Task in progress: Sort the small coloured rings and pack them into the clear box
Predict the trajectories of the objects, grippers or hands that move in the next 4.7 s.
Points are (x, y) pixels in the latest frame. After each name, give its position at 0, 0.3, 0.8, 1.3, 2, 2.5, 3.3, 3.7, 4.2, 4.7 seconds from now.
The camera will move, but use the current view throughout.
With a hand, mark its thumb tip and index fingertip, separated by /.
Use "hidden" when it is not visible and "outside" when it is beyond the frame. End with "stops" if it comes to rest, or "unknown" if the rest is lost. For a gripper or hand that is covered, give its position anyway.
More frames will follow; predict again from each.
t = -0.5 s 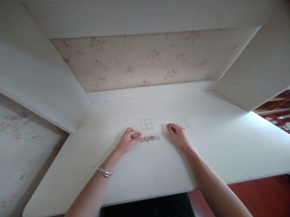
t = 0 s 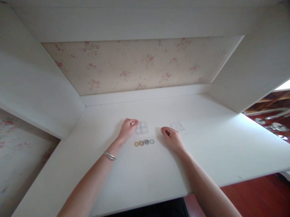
small yellow ring: hidden hidden hidden (133, 145) (137, 125) (136, 125) hidden hidden hidden hidden
small yellow ring: hidden hidden hidden hidden hidden hidden (136, 144) (136, 145) (133, 138) (140, 124)
left hand: (138, 122)/(139, 122) (133, 126)/(134, 125) (125, 139)/(127, 139) (125, 140)/(128, 140) (126, 143)/(129, 143) (127, 143)/(130, 143) (135, 148)/(137, 146) (135, 147)/(137, 146) (133, 139)/(135, 140) (139, 125)/(140, 125)
right hand: (164, 130)/(161, 130) (163, 130)/(161, 130) (145, 143)/(144, 143) (136, 147)/(135, 147) (138, 126)/(138, 126) (146, 123)/(145, 125) (154, 129)/(151, 130) stops

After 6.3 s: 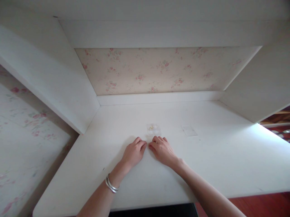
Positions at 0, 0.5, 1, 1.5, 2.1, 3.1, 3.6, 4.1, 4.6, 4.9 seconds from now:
small yellow ring: (148, 145) (149, 142) (152, 125) (151, 126) hidden hidden hidden hidden hidden hidden
small yellow ring: hidden (147, 146) (148, 146) (148, 147) (151, 130) (154, 126) hidden hidden hidden hidden
small pink ring: hidden hidden hidden hidden hidden hidden (154, 144) (157, 140) (158, 129) (153, 133)
left hand: (145, 145)/(147, 146) (145, 144)/(147, 145) (147, 148)/(148, 149) (146, 147)/(147, 149) (150, 130)/(150, 133) (150, 139)/(151, 141) (150, 140)/(151, 143) stops
right hand: (150, 146)/(151, 148) (151, 141)/(150, 143) (154, 125)/(153, 126) (165, 128)/(163, 129) (172, 131)/(169, 132) (163, 140)/(161, 140) (157, 146)/(155, 146) (159, 141)/(157, 141) (161, 130)/(159, 130) (165, 132)/(163, 132)

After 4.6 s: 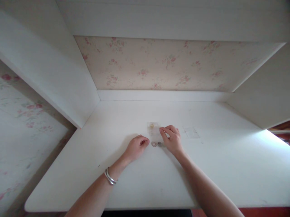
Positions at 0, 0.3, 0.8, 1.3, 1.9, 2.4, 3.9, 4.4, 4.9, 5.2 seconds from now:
small pink ring: (159, 128) (153, 132) (153, 132) (153, 132) hidden hidden hidden hidden hidden hidden
small pink ring: hidden hidden (156, 144) (156, 145) (155, 129) (155, 132) hidden hidden hidden hidden
small pink ring: hidden hidden hidden hidden hidden hidden (154, 145) (153, 145) (149, 137) (154, 131)
left hand: (149, 141)/(150, 144) (149, 141)/(150, 144) (154, 146)/(156, 145) (155, 146)/(156, 147) (154, 131)/(155, 130) (148, 133)/(149, 133) (153, 148)/(154, 147) (152, 146)/(153, 146) (150, 137)/(150, 137) (154, 130)/(155, 131)
right hand: (162, 130)/(160, 130) (166, 132)/(163, 132) (167, 131)/(164, 132) (165, 132)/(162, 133) (168, 132)/(163, 132) (164, 136)/(161, 137) (157, 131)/(155, 132) (160, 130)/(158, 131) (167, 137)/(165, 138) (168, 138)/(165, 138)

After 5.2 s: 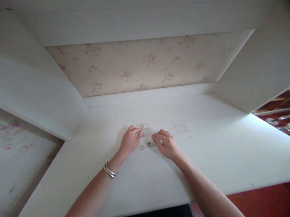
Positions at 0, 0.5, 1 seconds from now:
left hand: (141, 132)/(142, 132) (132, 137)/(134, 136) (132, 142)/(135, 142)
right hand: (154, 137)/(152, 138) (148, 147)/(146, 147) (144, 149)/(142, 150)

